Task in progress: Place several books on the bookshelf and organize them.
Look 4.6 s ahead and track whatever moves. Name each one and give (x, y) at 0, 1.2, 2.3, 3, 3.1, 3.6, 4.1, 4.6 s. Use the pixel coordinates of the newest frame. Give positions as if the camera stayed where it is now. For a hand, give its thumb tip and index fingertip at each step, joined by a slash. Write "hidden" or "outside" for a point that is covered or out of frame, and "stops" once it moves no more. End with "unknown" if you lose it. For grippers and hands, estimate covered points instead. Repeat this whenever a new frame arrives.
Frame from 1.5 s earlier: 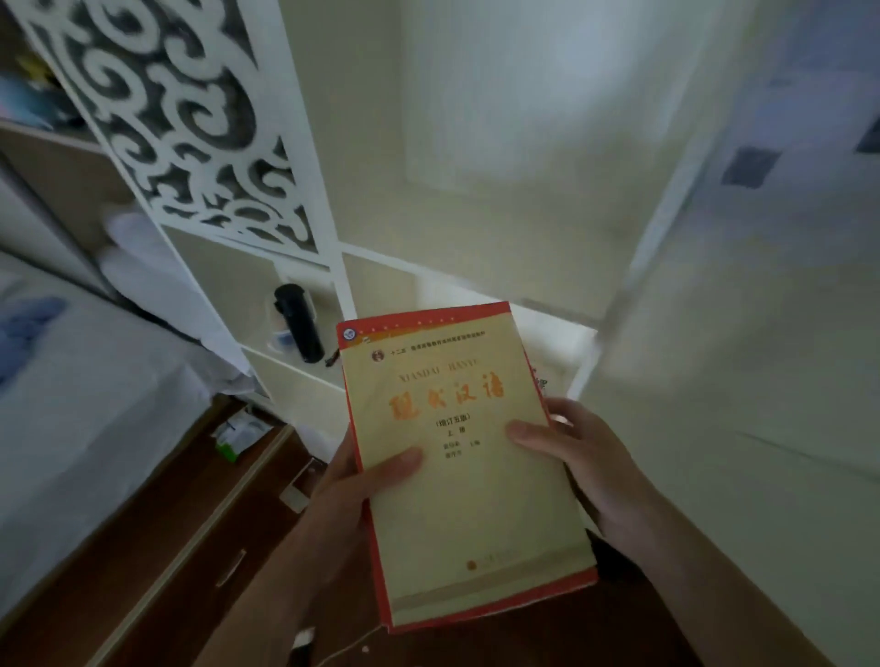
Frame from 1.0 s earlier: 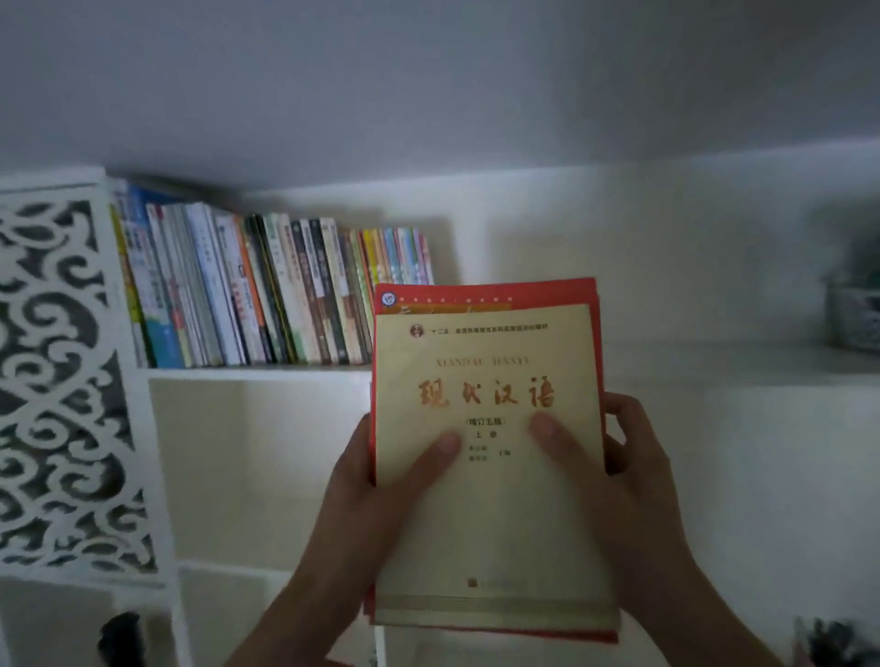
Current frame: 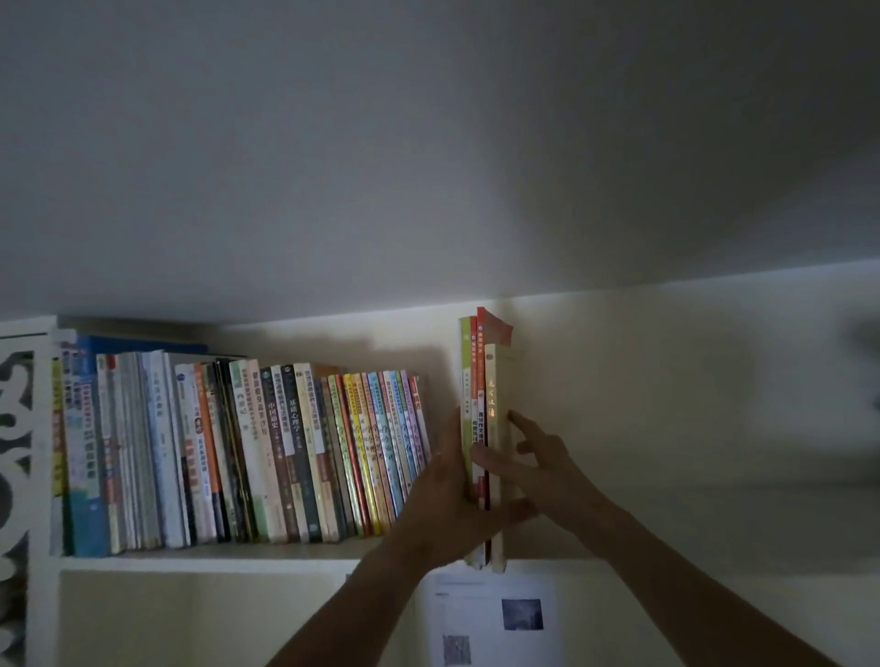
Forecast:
cream Chinese textbook: (495, 451) (494, 449) (494, 439) (491, 473) (490, 478) (488, 502) stops
bunch of red and green workbooks: (476, 433) (470, 434) (455, 426) (380, 429) (346, 435) (12, 493) (44, 495) (12, 497)
left hand: (537, 497)/(491, 400) (500, 522)/(463, 425) (498, 484)/(451, 426) (401, 501)/(345, 445) (358, 533)/(284, 468) (20, 560)/outside (33, 577)/outside outside
right hand: (474, 443)/(494, 407) (464, 483)/(487, 443) (487, 480)/(481, 451) unknown

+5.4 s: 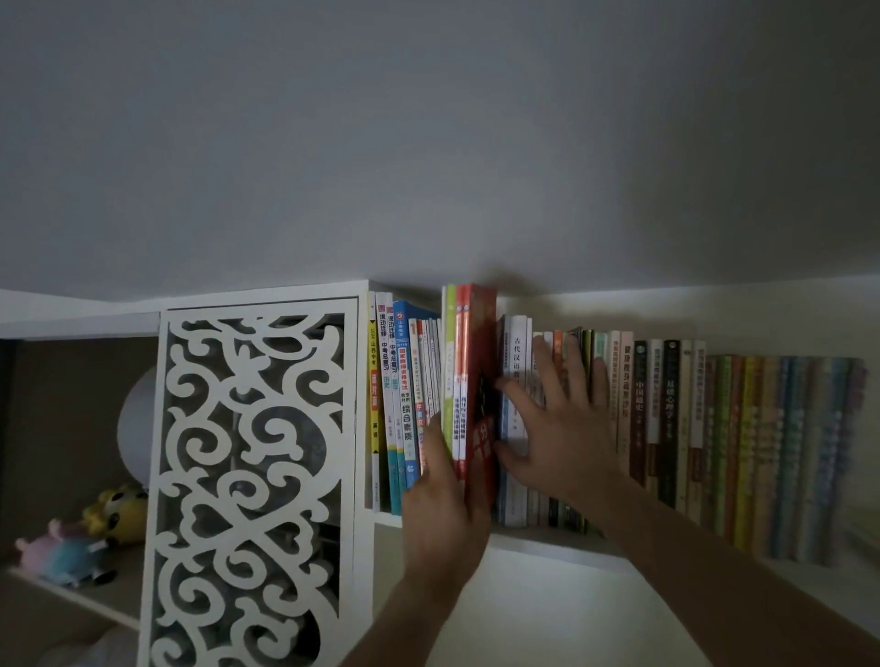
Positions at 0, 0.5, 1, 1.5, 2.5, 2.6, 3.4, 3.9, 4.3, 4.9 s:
cream Chinese textbook: outside outside outside hidden hidden hidden outside outside (846, 461) (806, 442)
bunch of red and green workbooks: (467, 406) (471, 393) (477, 389) (477, 391) (470, 390) (473, 395) (478, 415) stops
group of thin colorful books: (781, 457) (781, 457) (781, 457) (781, 457) (781, 457) (781, 457) (781, 457) (781, 457) (814, 442) (779, 437)
left hand: (483, 454)/(447, 410) (487, 483)/(480, 469) (501, 482)/(476, 487) (514, 464)/(469, 408) (496, 467)/(470, 414) (498, 468)/(473, 413) outside outside (869, 497)/(831, 439) outside/(844, 429)
right hand: (491, 446)/(502, 381) (429, 404)/(477, 352) (455, 388)/(493, 352) (472, 397)/(483, 345) (477, 403)/(482, 360) (477, 406)/(481, 362) outside outside (834, 441)/(824, 390) (847, 414)/(822, 398)

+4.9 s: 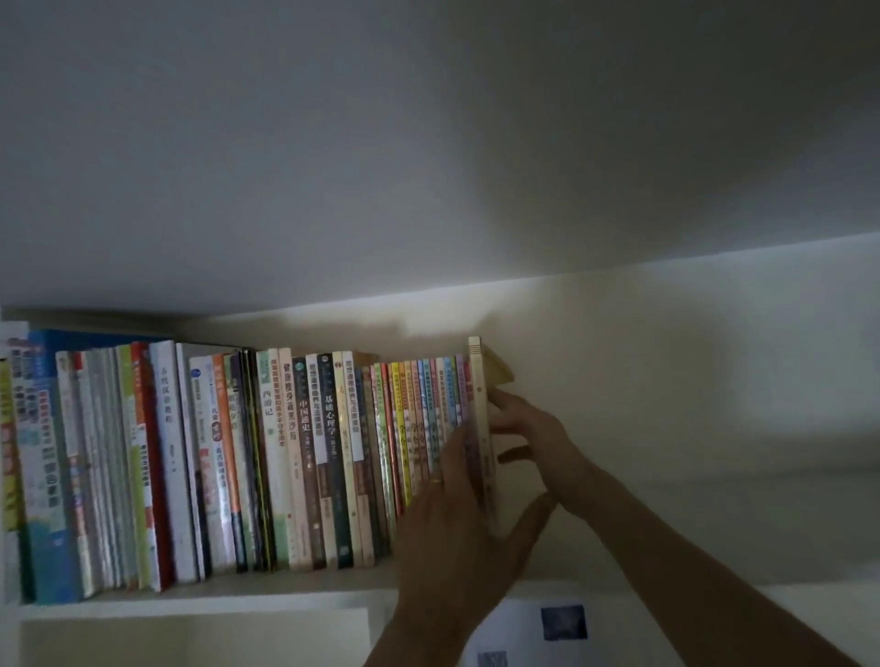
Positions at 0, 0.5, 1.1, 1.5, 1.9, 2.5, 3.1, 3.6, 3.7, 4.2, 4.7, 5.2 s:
cream Chinese textbook: (484, 433) (515, 447) (671, 539) (640, 459) (556, 419) (480, 433) (215, 482) (198, 480) (209, 490) (248, 503) (341, 441) (374, 441)
group of thin colorful books: (424, 440) (427, 446) (427, 446) (427, 446) (427, 446) (427, 446) (425, 447) (439, 447) (434, 452) (458, 446) (484, 441) (472, 442)
left hand: (540, 486)/(474, 423) (483, 493)/(480, 455) (586, 524)/(598, 534) (574, 481)/(548, 420) (546, 432)/(497, 391) (496, 470)/(455, 423) (214, 549)/(166, 506) (209, 532)/(164, 483) (218, 541)/(180, 493) (248, 551)/(200, 479) (333, 462)/(312, 423) (396, 462)/(366, 429)
right hand: (483, 408)/(470, 395) (519, 345)/(516, 361) (752, 528)/(729, 512) (713, 522)/(685, 480) (588, 451)/(584, 413) (507, 461)/(489, 433) (372, 507)/(479, 401) (393, 501)/(485, 385) (363, 497)/(491, 395) (380, 486)/(499, 391) (397, 467)/(533, 386) (389, 466)/(524, 383)

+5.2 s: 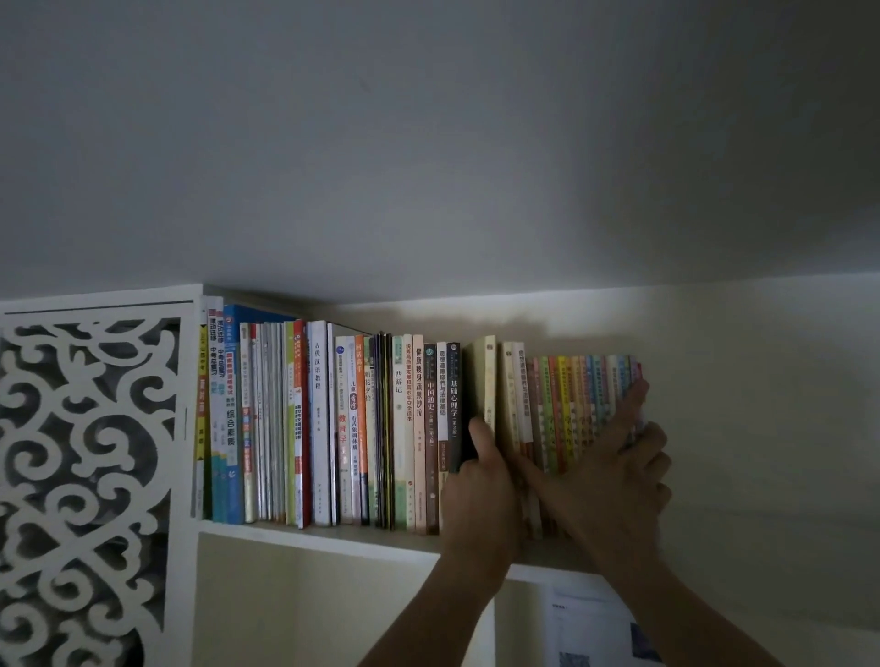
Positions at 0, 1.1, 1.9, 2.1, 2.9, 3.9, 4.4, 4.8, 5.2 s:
cream Chinese textbook: (491, 426) (481, 444) (481, 444) (481, 444) (481, 444) (481, 444) (481, 444) hidden hidden
group of thin colorful books: (588, 437) (537, 443) (540, 440) (539, 445) (551, 447) (582, 448) (582, 448) hidden hidden
left hand: (510, 447)/(483, 414) (429, 446)/(405, 384) (362, 431)/(321, 404) (388, 353)/(371, 319) (442, 392)/(427, 334) (429, 593)/(428, 536) outside outside outside
right hand: (507, 450)/(645, 388) (489, 457)/(596, 381) (473, 487)/(543, 391) (490, 457)/(603, 367) (483, 448)/(536, 375) (501, 604)/(516, 551) outside outside outside

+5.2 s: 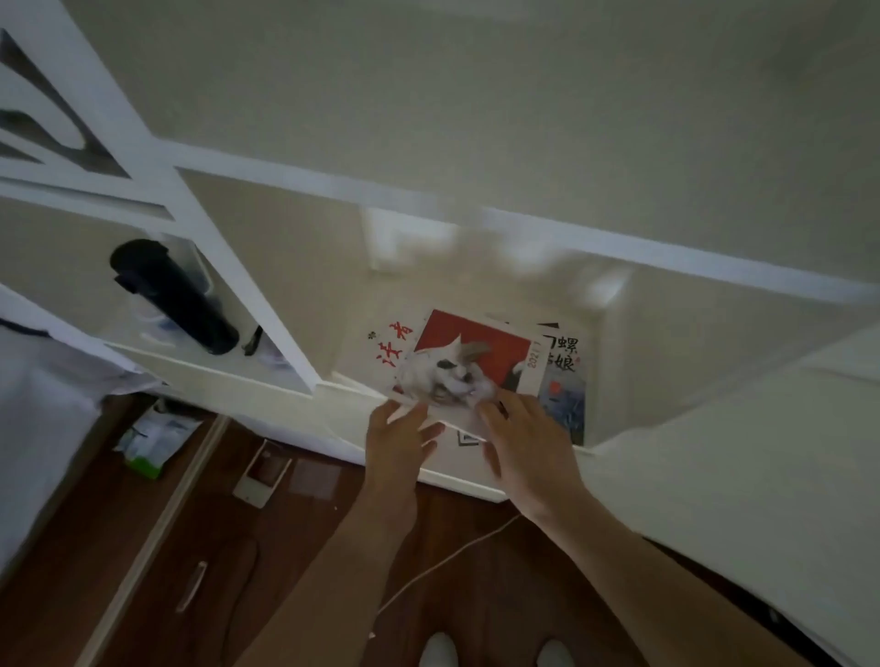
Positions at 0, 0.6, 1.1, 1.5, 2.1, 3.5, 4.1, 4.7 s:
magazine with white horse cover: (447, 364) (508, 351) (438, 451) (582, 600) outside (815, 487) stops
small stack of picture books with pale blue cover: (558, 388) (535, 402) (524, 495) outside outside outside outside outside
left hand: (421, 409)/(419, 399) (493, 388)/(459, 391) (447, 500)/(457, 523) (526, 665)/(565, 666) (846, 538)/(827, 511) outside outside outside
right hand: (483, 450)/(482, 411) (545, 444)/(550, 397) (494, 470)/(546, 398) outside/(712, 550) outside outside outside outside

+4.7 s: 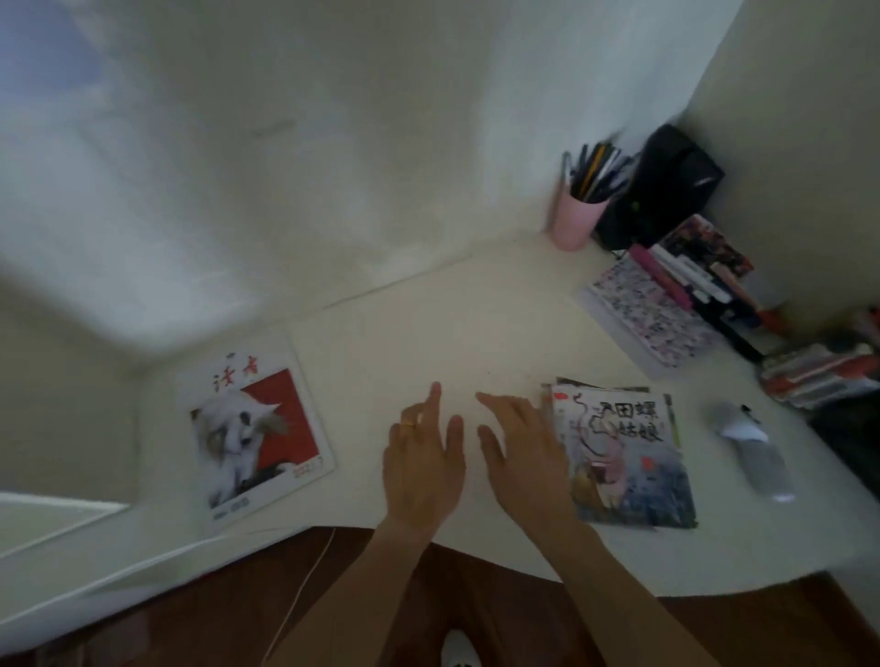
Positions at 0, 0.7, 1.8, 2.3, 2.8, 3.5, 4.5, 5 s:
magazine with white horse cover: (252, 432) (249, 428) outside hidden hidden hidden hidden hidden
left hand: (455, 414)/(433, 380) (217, 454)/(195, 427) outside unknown
right hand: (484, 428)/(482, 396) (292, 428)/(308, 407) outside unknown

